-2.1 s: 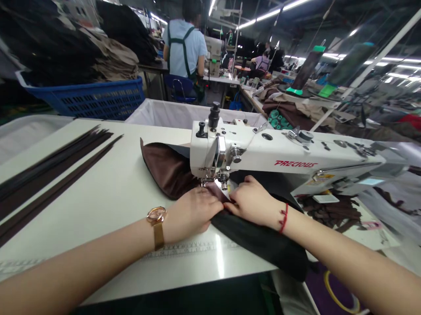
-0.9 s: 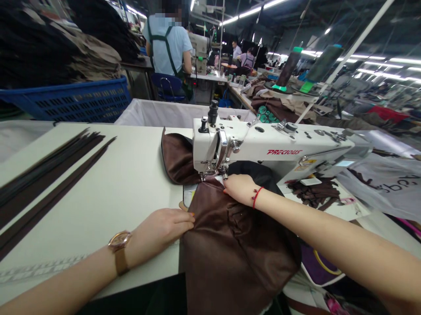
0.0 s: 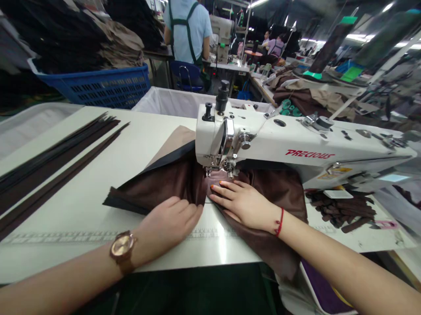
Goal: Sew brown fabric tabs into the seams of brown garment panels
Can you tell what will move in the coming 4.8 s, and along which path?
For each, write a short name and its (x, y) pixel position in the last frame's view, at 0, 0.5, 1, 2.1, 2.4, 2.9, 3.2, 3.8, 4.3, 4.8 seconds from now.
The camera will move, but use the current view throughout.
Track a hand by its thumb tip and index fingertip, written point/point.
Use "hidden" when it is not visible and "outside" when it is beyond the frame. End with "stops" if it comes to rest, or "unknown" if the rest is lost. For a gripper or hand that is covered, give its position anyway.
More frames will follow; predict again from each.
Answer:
brown garment panel with black backing and beige pocket: (210, 192) (218, 192) (218, 194) (212, 190) (210, 189) (210, 183) (210, 179) (211, 178) (210, 181) (220, 206)
left hand: (189, 216)/(199, 211) (188, 209)/(202, 205) (190, 201)/(206, 200) (195, 217)/(207, 213) (195, 218)/(207, 214) (200, 205)/(208, 204) (202, 198)/(209, 194) (193, 195)/(206, 184) (153, 150)/(168, 141) (182, 233)/(184, 231)
right hand: (224, 212)/(211, 198) (214, 218)/(208, 205) (214, 219)/(207, 211) (215, 214)/(207, 205) (215, 214)/(208, 205) (214, 203)/(208, 197) (212, 193)/(210, 190) (226, 188)/(216, 183) (267, 192)/(250, 189) (245, 266)/(235, 238)

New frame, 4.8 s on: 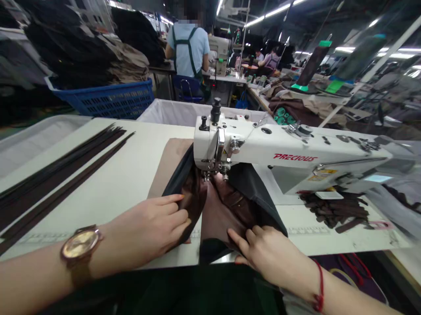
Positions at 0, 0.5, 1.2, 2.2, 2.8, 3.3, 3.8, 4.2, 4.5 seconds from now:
brown garment panel with black backing and beige pocket: (217, 206) (221, 210) (221, 209) (222, 206) (220, 199) (218, 192) (215, 187) stops
left hand: (183, 228)/(184, 227) (176, 237)/(197, 233) (202, 231)/(185, 240) (198, 254)/(207, 247) (195, 244)/(206, 235) (194, 217)/(205, 212) (196, 203)/(204, 199) (193, 192)/(197, 191) (192, 202)/(200, 196)
right hand: (241, 263)/(232, 236) (226, 263)/(217, 248) (221, 270)/(212, 256) (217, 269)/(212, 255) (217, 249)/(211, 241) (217, 226)/(211, 220) (215, 213)/(211, 206) (215, 227)/(211, 213) (214, 239)/(211, 220)

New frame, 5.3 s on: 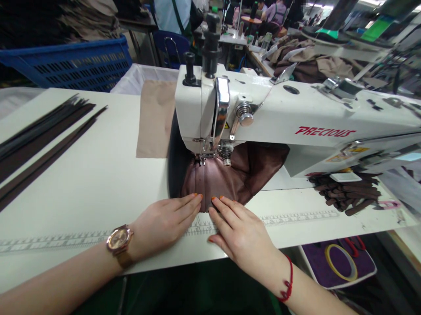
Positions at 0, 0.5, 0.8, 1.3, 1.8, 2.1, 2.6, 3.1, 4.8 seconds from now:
brown garment panel with black backing and beige pocket: (214, 177) (214, 176) (213, 174) (207, 169) (191, 159) (177, 148) (174, 137) (164, 115) hidden
left hand: (187, 215)/(201, 205) (194, 227)/(206, 209) (192, 227)/(205, 207) (193, 203)/(203, 187) (196, 188)/(201, 172) (196, 175)/(201, 167) (193, 172)/(200, 166) (178, 161)/(179, 165) unknown
right hand: (211, 236)/(210, 210) (205, 239)/(205, 211) (203, 235)/(204, 208) (203, 209)/(204, 190) (203, 189)/(205, 174) (205, 178)/(205, 168) (206, 175)/(208, 170) (208, 171)/(208, 169) (379, 218)/(366, 212)

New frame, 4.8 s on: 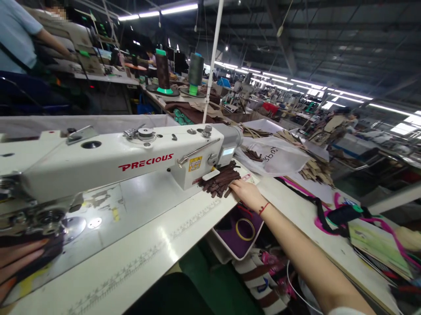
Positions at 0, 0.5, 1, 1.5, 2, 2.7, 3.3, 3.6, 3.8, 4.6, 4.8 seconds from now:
small brown fabric tab: hidden hidden (191, 262) outside hidden outside outside (8, 242) (36, 241) (29, 242) (30, 242)
right hand: (235, 189)/(231, 189) (233, 201)/(227, 200) (198, 261)/(191, 261) outside outside outside outside (62, 251)/(51, 240) (59, 253)/(56, 253) (57, 259)/(56, 255) (57, 258)/(58, 256)

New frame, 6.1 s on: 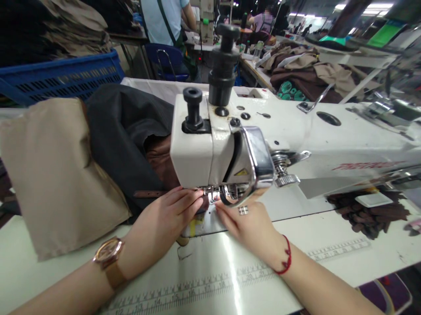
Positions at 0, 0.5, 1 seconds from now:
brown garment panel with black backing and beige pocket: (105, 162) (110, 157) (115, 161)
right hand: (224, 205)/(221, 208) (238, 184)/(240, 200) (236, 188)/(239, 203)

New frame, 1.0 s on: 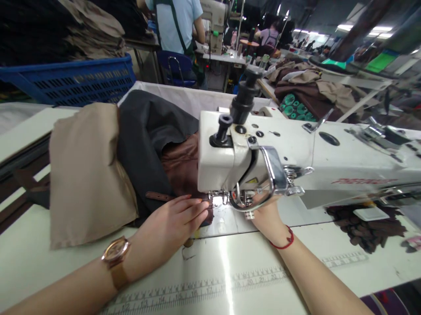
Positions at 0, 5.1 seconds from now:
right hand: (240, 194)/(243, 209) (223, 224)/(226, 211)

